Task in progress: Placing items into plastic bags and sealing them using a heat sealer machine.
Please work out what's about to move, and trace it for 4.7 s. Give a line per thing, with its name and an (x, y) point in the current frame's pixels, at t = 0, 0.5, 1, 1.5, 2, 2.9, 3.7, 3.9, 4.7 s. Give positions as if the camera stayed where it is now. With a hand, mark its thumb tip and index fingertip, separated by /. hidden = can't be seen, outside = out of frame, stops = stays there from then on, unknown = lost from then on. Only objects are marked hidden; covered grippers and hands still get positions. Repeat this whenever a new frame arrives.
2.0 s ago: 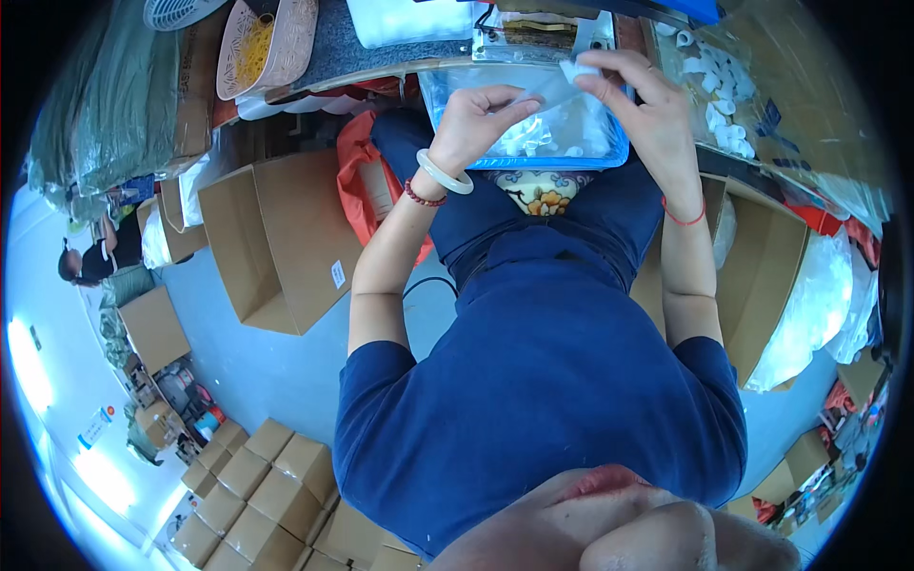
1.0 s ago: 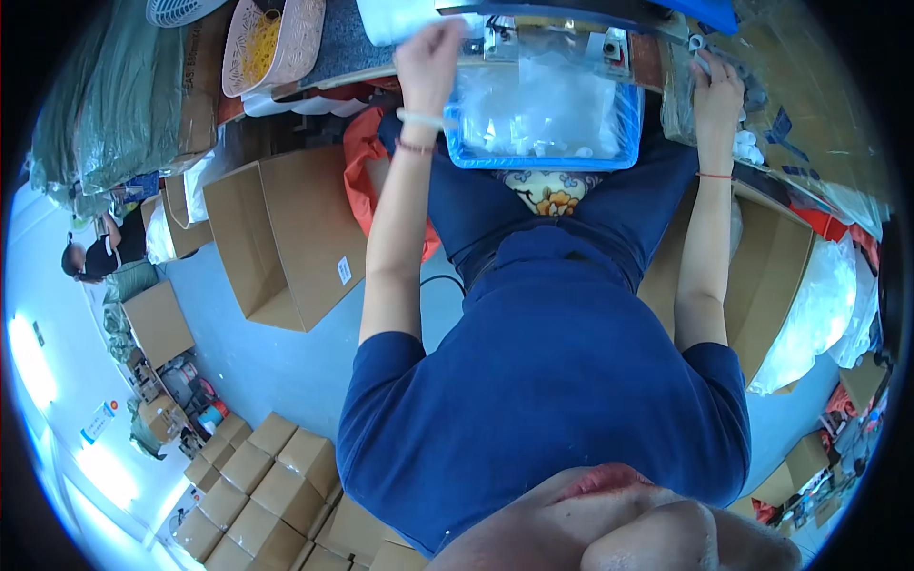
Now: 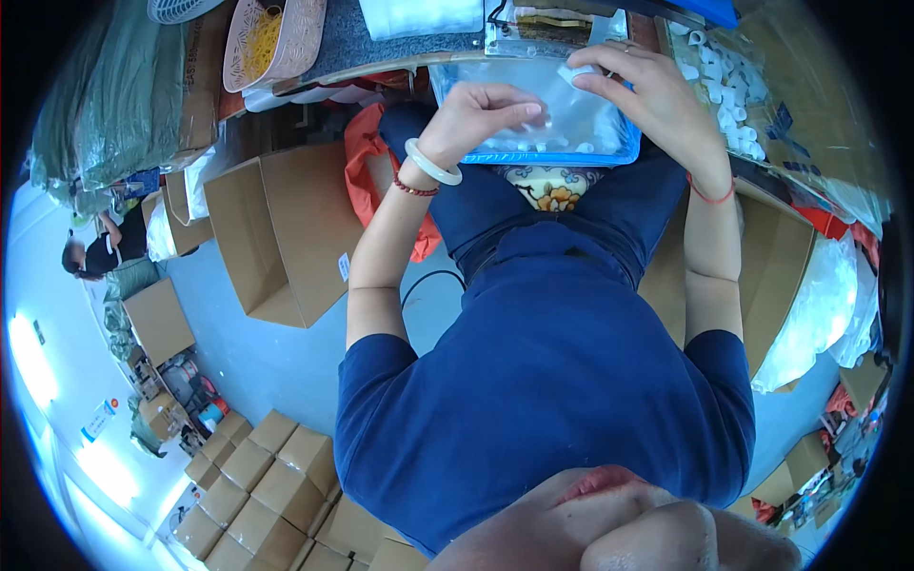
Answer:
clear plastic pouch: (550, 111) (579, 100) (573, 100) (561, 73) (558, 74) hidden hidden hidden hidden
white plastic spout: (576, 73) (595, 58) (584, 53) hidden hidden hidden hidden hidden hidden
clear plastic pouch: hidden hidden hidden hidden (416, 52) (562, 102) (565, 72) (557, 75) hidden
white plastic spout: hidden hidden hidden hidden (704, 64) (587, 60) hidden hidden hidden
white plastic spout: hidden hidden hidden hidden hidden hidden hidden (690, 53) (582, 54)
left hand: (534, 111)/(542, 109) (558, 100)/(570, 101) (548, 102)/(560, 105) (531, 57)/(542, 58) (439, 63)/(441, 51) (545, 105)/(548, 102) (547, 50)/(561, 48) (475, 24)/(469, 14) (512, 91)/(512, 81)
right hand: (580, 72)/(574, 52) (617, 54)/(612, 41) (604, 50)/(599, 37) (693, 70)/(688, 49) (702, 77)/(708, 61) (587, 70)/(586, 52) (699, 72)/(708, 62) (686, 57)/(694, 43) (588, 75)/(589, 48)

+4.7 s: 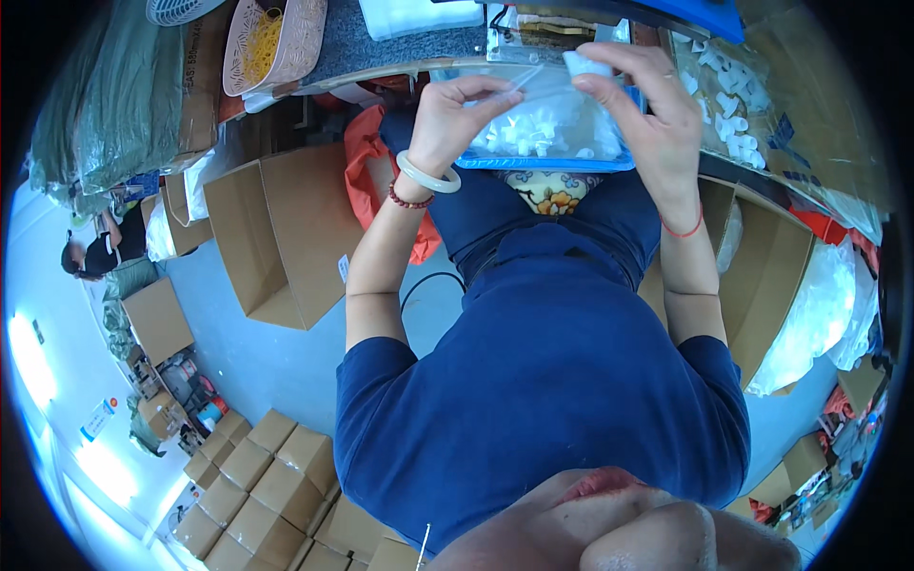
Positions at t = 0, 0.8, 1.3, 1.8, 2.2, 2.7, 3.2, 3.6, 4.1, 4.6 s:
clear plastic pouch: (531, 97) (560, 80) (560, 80) hidden hidden hidden hidden hidden hidden hidden
clear plastic pouch: hidden hidden (446, 53) (543, 116) (568, 77) (555, 80) (555, 80) hidden hidden hidden
white plastic spout: hidden hidden (627, 94) (576, 83) (572, 71) (567, 56) (561, 41) hidden hidden hidden
clear plastic pouch: hidden hidden hidden hidden hidden (431, 35) (510, 85) (561, 121) (560, 72) (562, 79)
left hand: (514, 99)/(514, 89) (515, 58)/(519, 59) (448, 70)/(443, 62) (524, 116)/(530, 109) (543, 61)/(559, 62) (486, 67)/(462, 22) (487, 94)/(482, 82) (535, 120)/(543, 119) (540, 64)/(557, 66) (461, 11)/outside
right hand: (591, 87)/(593, 59) (690, 79)/(685, 55) (627, 100)/(630, 77) (577, 90)/(577, 67) (696, 98)/(700, 86) (698, 80)/(708, 68) (579, 104)/(580, 82) (574, 94)/(580, 74) (689, 61)/(696, 43) (694, 74)/(699, 53)

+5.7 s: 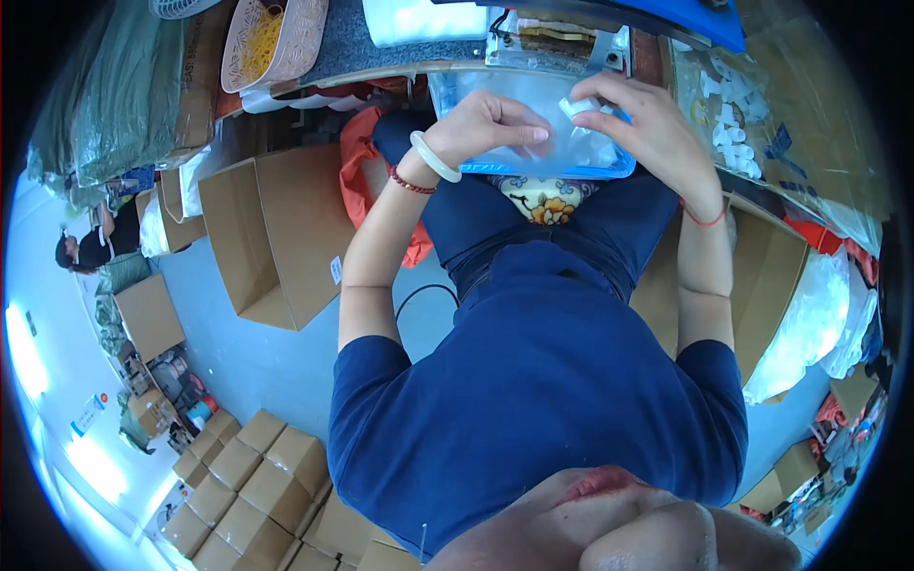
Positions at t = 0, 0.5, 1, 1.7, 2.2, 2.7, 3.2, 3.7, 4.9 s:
clear plastic pouch: (554, 140) (557, 81) (551, 84) hidden hidden hidden hidden hidden hidden
clear plastic pouch: hidden hidden (444, 53) (531, 102) (567, 110) (556, 82) (556, 82) hidden hidden
white plastic spout: hidden hidden hidden (603, 74) (581, 63) hidden hidden hidden hidden
clear plastic pouch: hidden hidden hidden hidden hidden hidden (436, 47) (454, 51) (561, 91)
left hand: (543, 133)/(550, 129) (547, 68)/(556, 70) (467, 69)/(466, 47) (520, 103)/(519, 90) (547, 110)/(559, 114) (482, 38)/(473, 25) (444, 57)/(447, 42) (451, 67)/(450, 56) (544, 76)/(558, 78)
right hand: (582, 109)/(581, 86) (680, 56)/(685, 41) (683, 61)/(687, 43) (609, 104)/(607, 82) (615, 81)/(615, 60) (710, 96)/(718, 80) (701, 96)/(704, 78) (710, 97)/(710, 82) (697, 75)/(698, 63)

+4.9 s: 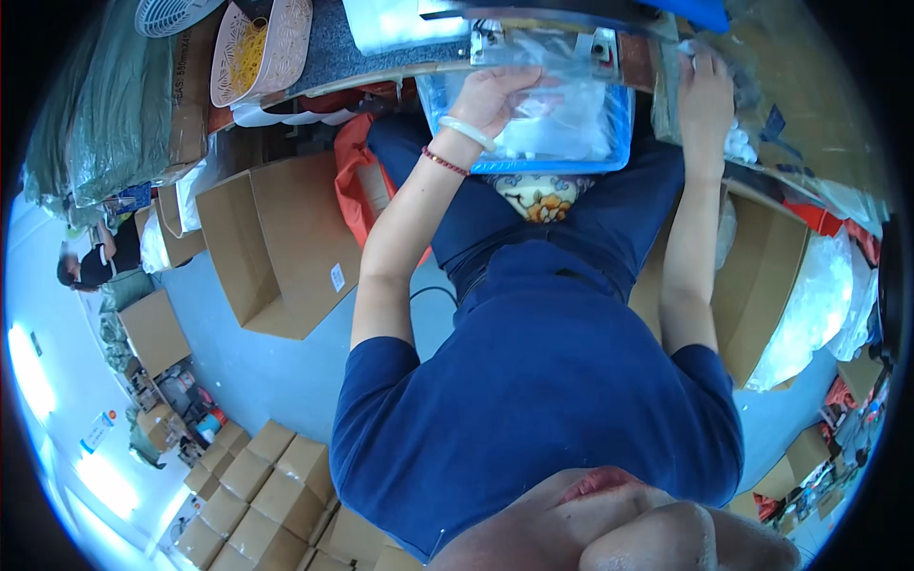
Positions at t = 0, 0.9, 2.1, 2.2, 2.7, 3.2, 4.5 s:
clear plastic pouch: hidden (427, 78) (549, 133) (547, 111) (540, 79) (540, 79) hidden
white plastic spout: hidden hidden (562, 93) (563, 61) hidden hidden hidden
clear plastic pouch: hidden hidden hidden hidden hidden (460, 66) (543, 78)
white plastic spout: hidden hidden hidden hidden (687, 63) (576, 103) hidden
left hand: (530, 72)/(545, 73) (459, 102)/(452, 76) (529, 129)/(540, 128) (534, 110)/(547, 113) (499, 64)/(496, 59) (444, 84)/(437, 77) (450, 52)/(439, 26)
right hand: (685, 61)/(686, 49) (675, 47)/(682, 33) (569, 92)/(567, 71) (583, 74)/(581, 54) (680, 64)/(688, 48) (587, 108)/(587, 84) (685, 68)/(695, 58)

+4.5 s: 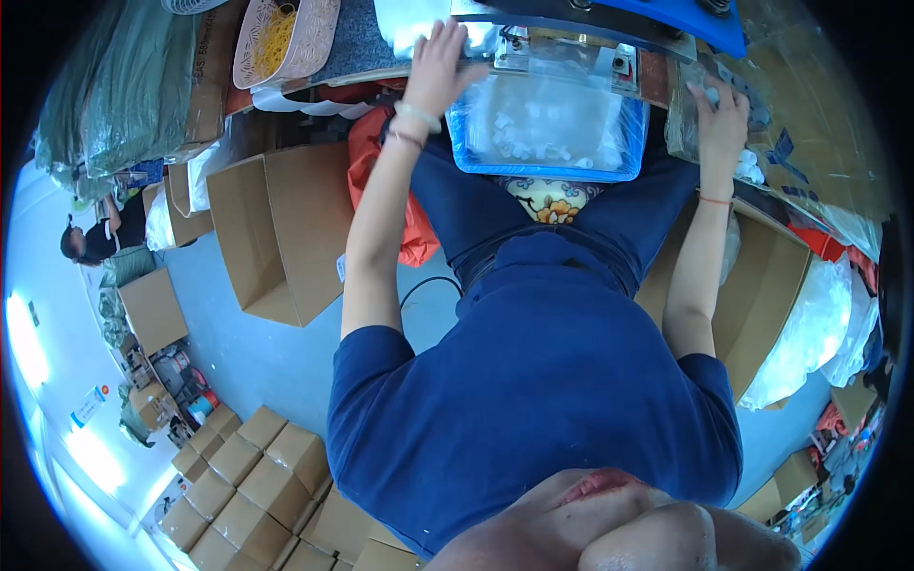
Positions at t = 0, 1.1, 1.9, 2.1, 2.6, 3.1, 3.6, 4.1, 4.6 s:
clear plastic pouch: (436, 36) (566, 109) (567, 86) (567, 86) hidden hidden hidden hidden hidden
white plastic spout: (708, 94) (581, 58) hidden hidden hidden hidden hidden hidden hidden
clear plastic pouch: hidden hidden (440, 54) (438, 51) (444, 63) (534, 108) (568, 108) (562, 85) (562, 85)
white plastic spout: hidden hidden hidden hidden (707, 68) (601, 77) (578, 60) hidden hidden
left hand: (474, 53)/(466, 27) (543, 103)/(555, 107) (466, 74)/(462, 50) (454, 67)/(456, 53) (462, 70)/(462, 56) (533, 111)/(533, 100) (553, 104)/(567, 111) (506, 51)/(501, 45) (466, 82)/(461, 74)
right hand: (701, 87)/(711, 78) (622, 78)/(620, 61) (692, 84)/(693, 65) (691, 78)/(689, 58) (705, 73)/(710, 53) (607, 99)/(608, 74) (620, 79)/(619, 56) (689, 71)/(692, 59) (656, 113)/(653, 89)

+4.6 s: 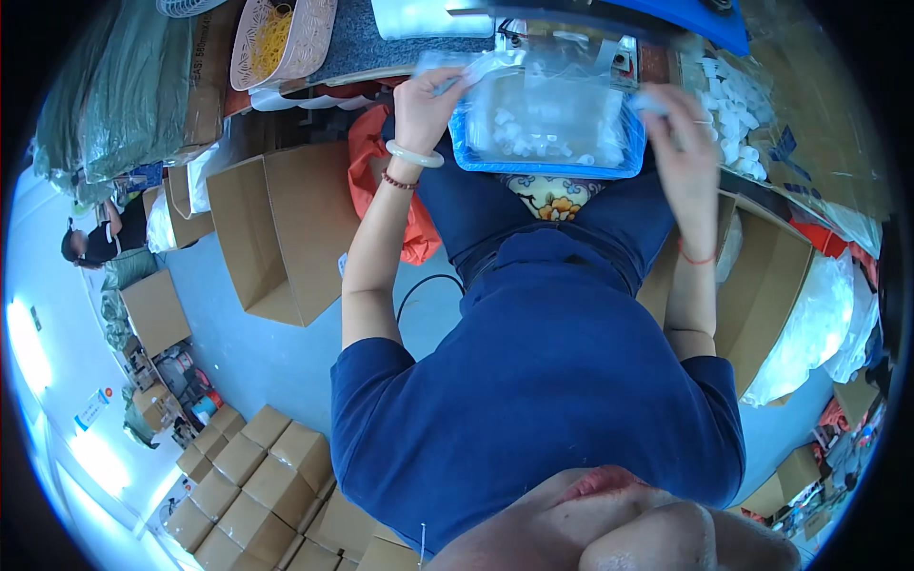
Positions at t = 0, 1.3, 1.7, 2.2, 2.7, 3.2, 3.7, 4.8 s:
clear plastic pouch: (468, 67) (563, 84) (563, 84) hidden hidden hidden hidden hidden
clear plastic pouch: hidden (428, 27) (488, 69) (560, 134) (566, 85) (566, 85) hidden hidden
white plastic spout: hidden hidden (599, 111) (580, 100) hidden hidden hidden hidden
clear plastic pouch: hidden hidden hidden hidden hidden (445, 61) (548, 123) (562, 82)
white plastic spout: hidden hidden hidden hidden hidden (629, 95) (581, 93) hidden
left hand: (465, 80)/(461, 72) (478, 54)/(465, 26) (474, 86)/(468, 76) (544, 134)/(550, 130) (530, 62)/(536, 62) (448, 73)/(445, 64) (530, 120)/(534, 116) (454, 61)/(454, 48)
right hand: (658, 111)/(655, 86) (696, 81)/(702, 61) (603, 117)/(606, 94) (580, 104)/(577, 85) (701, 93)/(702, 79) (634, 104)/(636, 81) (583, 100)/(581, 78) (693, 82)/(704, 73)

